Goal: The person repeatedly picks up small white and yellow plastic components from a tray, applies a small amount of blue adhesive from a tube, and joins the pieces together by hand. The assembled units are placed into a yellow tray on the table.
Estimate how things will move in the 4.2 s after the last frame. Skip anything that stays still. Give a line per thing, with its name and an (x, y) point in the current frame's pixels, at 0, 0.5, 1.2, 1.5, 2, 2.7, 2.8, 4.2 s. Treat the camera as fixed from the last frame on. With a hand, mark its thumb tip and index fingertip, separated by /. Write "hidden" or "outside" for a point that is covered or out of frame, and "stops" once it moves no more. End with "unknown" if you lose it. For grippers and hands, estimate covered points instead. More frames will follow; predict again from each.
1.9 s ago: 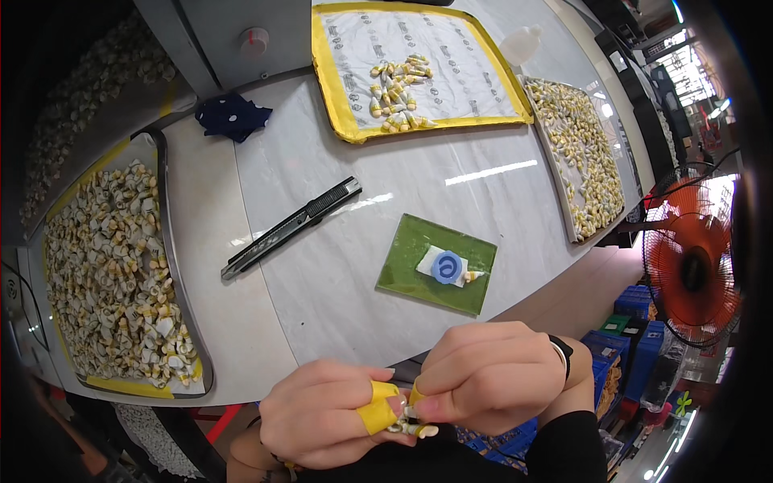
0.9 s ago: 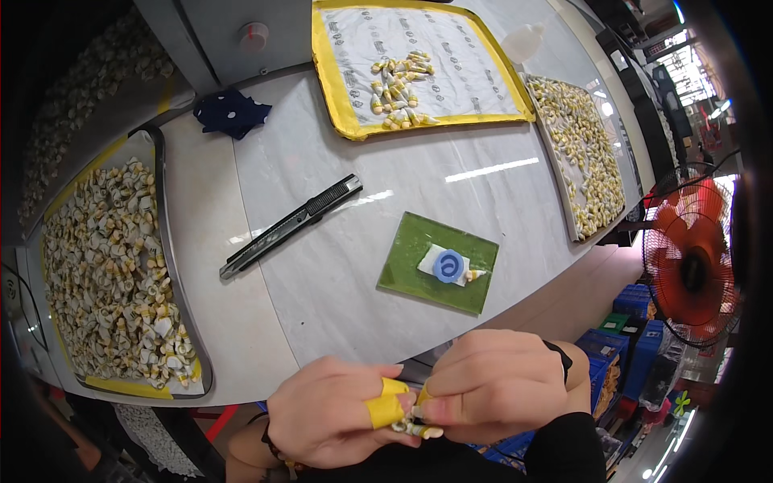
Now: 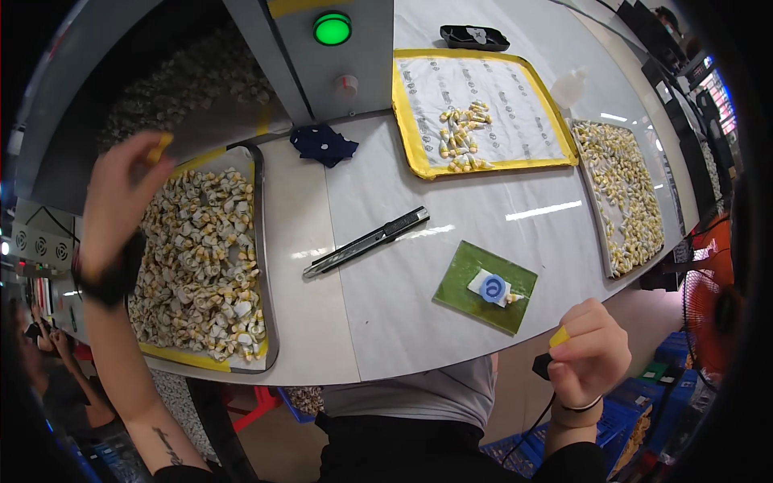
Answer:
white and yellow figurine body: hidden hidden hidden (393, 376) (400, 367) (438, 392) (439, 393) (446, 384)
white and yellow figurine limb: hidden hidden hidden hidden (508, 292) (463, 385) (460, 385) (460, 365)
left hand: (167, 166)/(160, 141) (190, 108)/(188, 87) (384, 422)/(396, 413) (393, 388)/(410, 370) (402, 381)/(418, 359) (409, 380)/(448, 383) (411, 382)/(449, 387) (418, 362)/(472, 386)
right hand: (543, 355)/(553, 351) (562, 345)/(568, 342) (486, 154)/(485, 148) (521, 157)/(511, 148) (528, 313)/(521, 290) (493, 380)/(480, 369) (489, 385)/(476, 375) (632, 233)/(635, 211)

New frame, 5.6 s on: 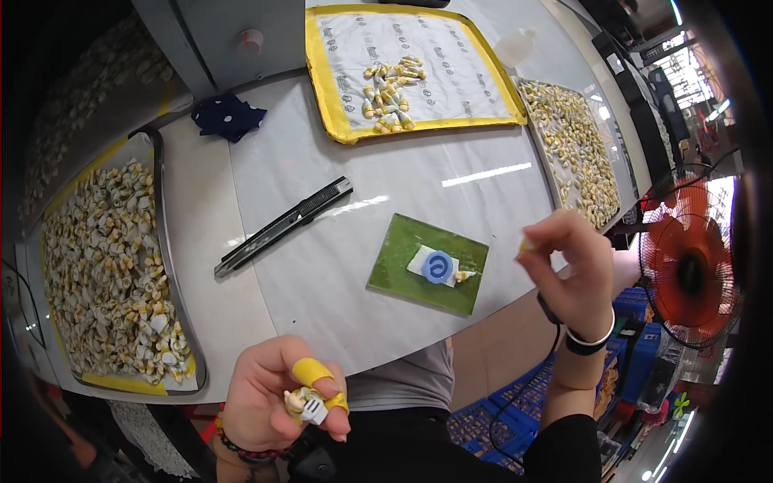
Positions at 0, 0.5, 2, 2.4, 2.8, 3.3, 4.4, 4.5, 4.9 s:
white and yellow figurine body: (309, 408) (317, 419) (398, 431) (398, 426) (385, 413) (389, 417) hidden hidden hidden
white and yellow figurine limb: (292, 400) (333, 430) (416, 439) (419, 440) (366, 421) (373, 422) hidden hidden hidden
white and yellow figurine limb: (525, 248) (452, 273) (407, 420) (412, 419) (385, 431) (393, 430) hidden hidden hidden
left hand: (263, 427)/(326, 378) (332, 446)/(314, 386) (396, 428)/(395, 420) (414, 425)/(389, 401) (392, 434)/(384, 387) (400, 440)/(392, 400) (146, 96)/(148, 63) (153, 88)/(155, 60) (82, 196)/(110, 189)
right hand: (526, 250)/(529, 230) (484, 287)/(469, 264) (420, 426)/(417, 414) (418, 418)/(421, 415) (425, 407)/(425, 402) (419, 423)/(413, 421) (499, 285)/(530, 227) (520, 299)/(548, 245) (501, 145)/(499, 127)

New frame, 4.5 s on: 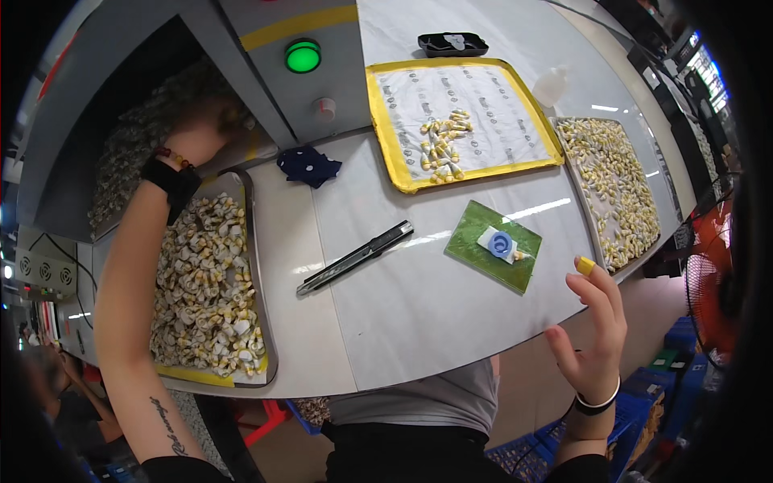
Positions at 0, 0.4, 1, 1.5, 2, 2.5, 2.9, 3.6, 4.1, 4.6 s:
white and yellow figurine body: hidden hidden (336, 384) (374, 417) (404, 406) (430, 409) (436, 416) (440, 415) (442, 425) (441, 424)
white and yellow figurine limb: hidden hidden (481, 144) (511, 250) (484, 307) (431, 391) (440, 391) (458, 390) (440, 403) hidden
left hand: (234, 132)/(232, 107) (197, 223)/(213, 218) (324, 387)/(356, 386) (336, 427)/(407, 416) (385, 410)/(425, 388) (402, 397)/(441, 405) (409, 399)/(451, 407) (422, 397)/(461, 413) stops
right hand: (552, 325)/(574, 274) (537, 186)/(535, 169) (492, 168)/(492, 161) (533, 257)/(526, 249) (524, 287)/(514, 278) (457, 393)/(446, 390) (454, 394)/(443, 389) (476, 391)/(474, 386) (466, 412)/(451, 400) (466, 419)/(452, 403)

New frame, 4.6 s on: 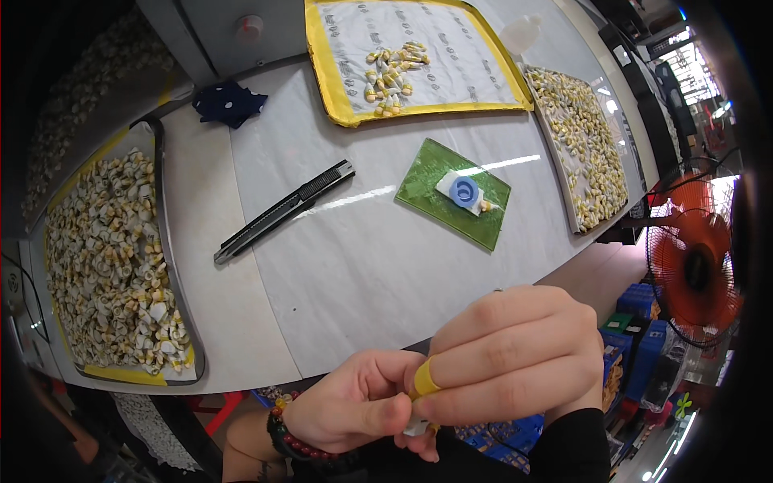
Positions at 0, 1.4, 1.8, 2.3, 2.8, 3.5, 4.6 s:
white and yellow figurine body: (415, 425) (414, 419) (407, 412) (351, 420) (362, 414) (352, 421) (393, 431)
white and yellow figurine limb: hidden (435, 427) (430, 424) (338, 421) (353, 414) (350, 437) (417, 444)
white and yellow figurine limb: hidden hidden hidden hidden hidden (478, 200) (412, 424)
left hand: (386, 403)/(440, 406) (430, 434)/(428, 391) (425, 439)/(421, 381) (306, 435)/(370, 400) (302, 429)/(383, 395) (323, 453)/(369, 400) (406, 443)/(397, 411)
right hand: (454, 427)/(430, 405) (463, 417)/(460, 427) (479, 416)/(476, 416) (586, 165)/(584, 155) (595, 150)/(597, 146) (497, 205)/(492, 196) (433, 421)/(430, 418)

